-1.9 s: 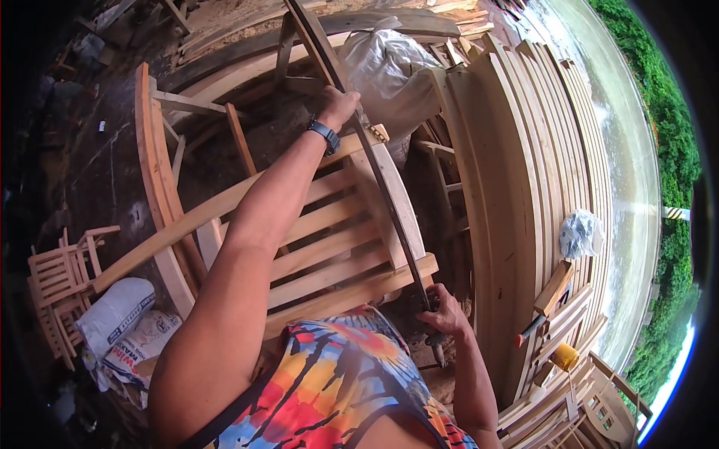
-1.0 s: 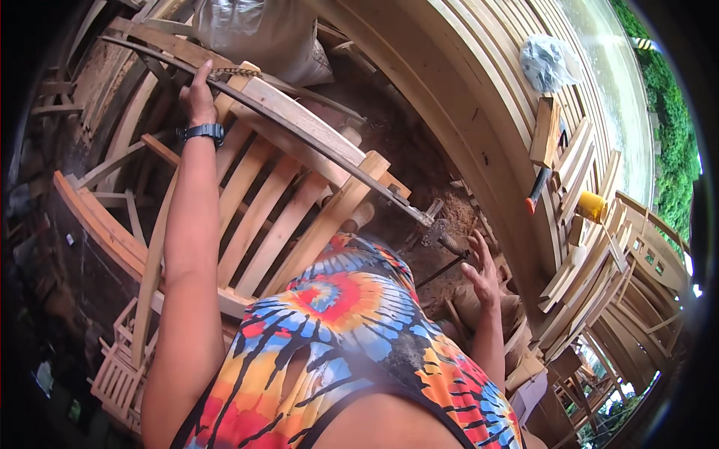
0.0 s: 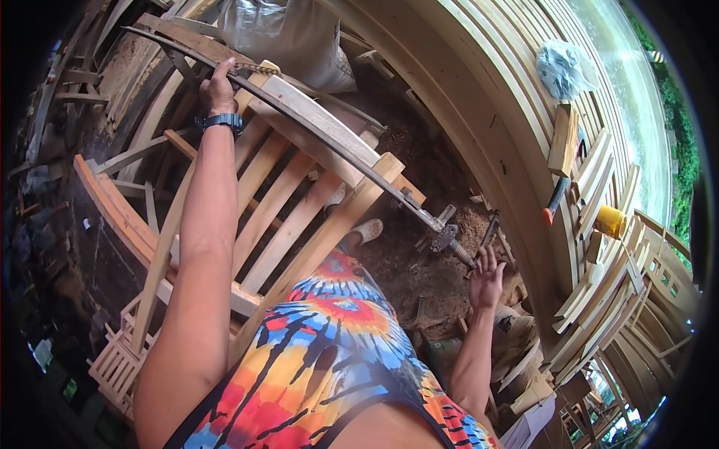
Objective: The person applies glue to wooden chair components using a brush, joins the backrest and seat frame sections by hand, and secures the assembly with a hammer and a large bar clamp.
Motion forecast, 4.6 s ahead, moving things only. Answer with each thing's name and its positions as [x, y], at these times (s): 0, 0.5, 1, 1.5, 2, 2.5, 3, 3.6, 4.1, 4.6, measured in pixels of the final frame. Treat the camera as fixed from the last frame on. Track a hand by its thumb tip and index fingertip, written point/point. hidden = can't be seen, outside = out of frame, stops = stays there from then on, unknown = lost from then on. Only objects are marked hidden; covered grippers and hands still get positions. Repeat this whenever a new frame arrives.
long metal bar clamp: [320, 135] [320, 134] [318, 140] [384, 146] [325, 141] [322, 134] [321, 134] [316, 131] stops
left hand: [228, 62]/[224, 66] [230, 56]/[228, 61] [229, 59]/[225, 63] [234, 50]/[238, 56] [233, 55]/[236, 64] [235, 57]/[229, 61] [233, 54]/[231, 56] [234, 55]/[231, 58] [234, 56]/[230, 64] [232, 55]/[226, 68]
right hand: [506, 263]/[489, 246] [496, 262]/[476, 250] [528, 282]/[494, 274] [472, 247]/[465, 245] [528, 253]/[500, 257] [465, 282]/[438, 291] [476, 240]/[453, 247] [441, 280]/[445, 256] [516, 231]/[495, 229] [511, 270]/[489, 268]

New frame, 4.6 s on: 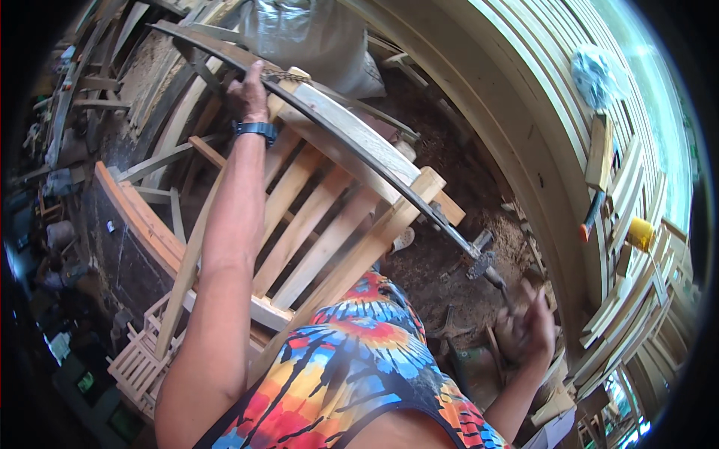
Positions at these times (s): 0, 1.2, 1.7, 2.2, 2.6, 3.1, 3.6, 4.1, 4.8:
left hand: [256, 62]/[250, 75] [250, 61]/[248, 76] [258, 62]/[250, 76] [252, 57]/[243, 71] [246, 63]/[240, 70] [250, 62]/[247, 68] [252, 60]/[248, 69] [249, 62]/[247, 72] [250, 54]/[250, 60]
right hand: [545, 289]/[523, 285] [471, 275]/[473, 268] [479, 296]/[473, 294] [525, 244]/[515, 245] [473, 267]/[465, 268] [536, 316]/[498, 319] [531, 250]/[515, 241] [508, 264]/[492, 251] [485, 279]/[478, 275]

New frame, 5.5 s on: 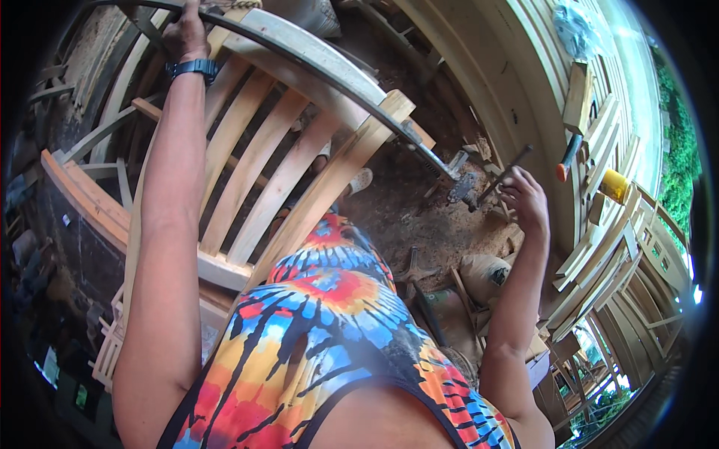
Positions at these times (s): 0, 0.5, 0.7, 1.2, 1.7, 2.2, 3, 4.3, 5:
long metal bar clamp: [309, 66] [318, 67] [320, 65] [311, 70] [345, 87] [324, 87] [328, 77] [330, 51] [324, 51]
left hand: outside outside/[188, 10] outside/[193, 2] [186, 1]/[185, 10] outside/[183, 2] [174, 4]/[183, 3] [178, 5]/[188, 4] [193, 5]/[196, 10] [197, 3]/[197, 9]
right hand: [517, 170]/[510, 167] [469, 159]/[465, 165] [453, 165]/[451, 171] [450, 225]/[418, 234] [526, 198]/[521, 193] [483, 143]/[476, 152] [476, 160]/[470, 164] [510, 234]/[514, 224] [505, 156]/[500, 166]

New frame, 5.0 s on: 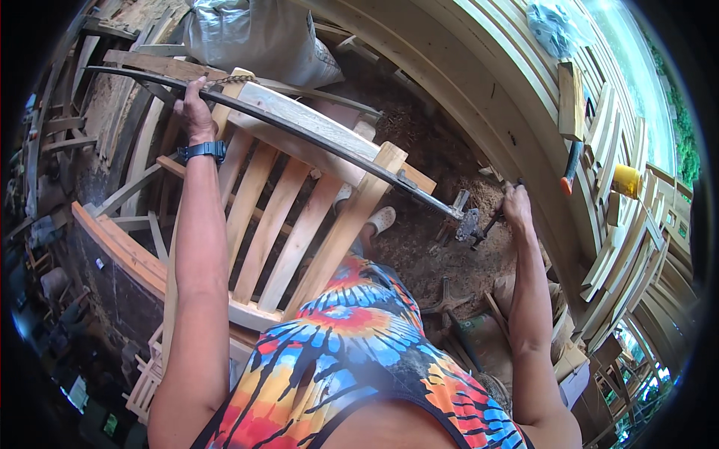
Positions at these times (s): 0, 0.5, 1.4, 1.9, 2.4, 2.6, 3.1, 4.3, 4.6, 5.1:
long metal bar clamp: [303, 134] [296, 133] [194, 194] stops
left hand: [198, 79]/[200, 84] [202, 81]/[205, 83] [338, 274]/[305, 270] [299, 334]/[271, 338] [233, 379]/[235, 374] [231, 393]/[230, 386] [243, 394]/[236, 379] [239, 394]/[239, 380] [252, 371]/[255, 352] [269, 323]/[275, 302]
right hand: [509, 179]/[507, 189] [465, 206]/[467, 214] [478, 223]/[476, 224] [460, 225]/[460, 227] [448, 236]/[449, 239] [435, 253]/[432, 254] [415, 265]/[412, 263] [412, 258]/[415, 252] [423, 266]/[425, 261] [442, 264]/[441, 257]

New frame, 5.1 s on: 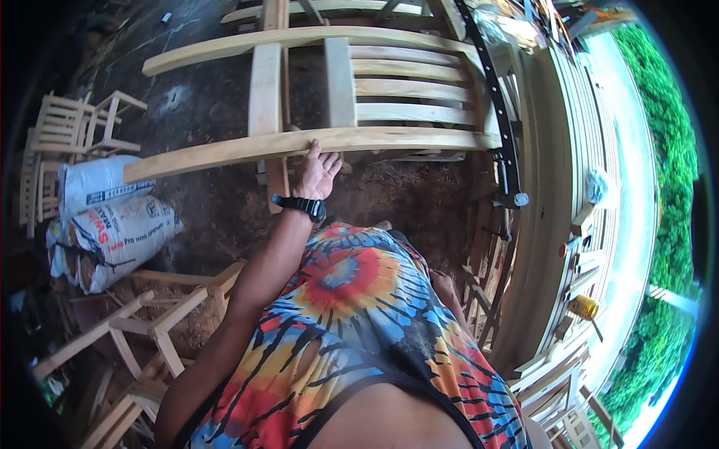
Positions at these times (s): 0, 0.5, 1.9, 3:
long metal bar clamp: [494, 90] [494, 90] [488, 83] [476, 87]
left hand: [317, 140]/[326, 143] [375, 139]/[377, 144] [420, 137]/[423, 123] [416, 158]/[412, 143]
right hand: [428, 270]/[426, 268] [448, 283]/[445, 284] [484, 221]/[481, 221] [469, 237]/[466, 236]

